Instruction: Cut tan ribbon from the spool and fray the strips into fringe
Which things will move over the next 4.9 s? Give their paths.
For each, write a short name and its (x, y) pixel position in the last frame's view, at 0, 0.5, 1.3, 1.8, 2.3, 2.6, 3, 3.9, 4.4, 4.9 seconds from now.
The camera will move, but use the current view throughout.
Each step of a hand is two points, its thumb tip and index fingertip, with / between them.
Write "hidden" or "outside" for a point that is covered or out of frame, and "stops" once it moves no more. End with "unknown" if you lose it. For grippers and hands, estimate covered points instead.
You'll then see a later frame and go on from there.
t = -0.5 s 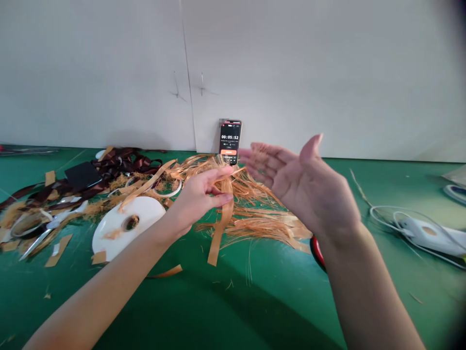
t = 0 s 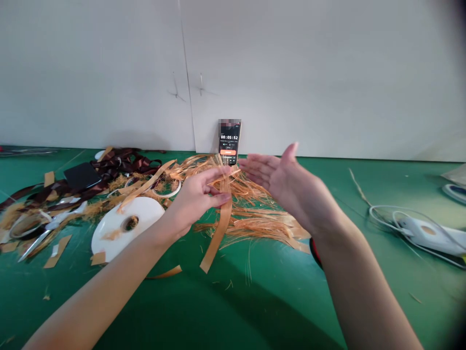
tan ribbon strip: (224, 212) (223, 216) (218, 211) (218, 213) (220, 212) (217, 209) (215, 226) (224, 242) (230, 205) (239, 200)
left hand: (234, 195)/(234, 169) (233, 195)/(232, 170) (229, 193)/(228, 167) (229, 191)/(226, 167) (230, 192)/(228, 168) (226, 187)/(226, 167) (220, 201)/(218, 187) (229, 233)/(217, 232) (238, 199)/(242, 180) (246, 188)/(248, 166)

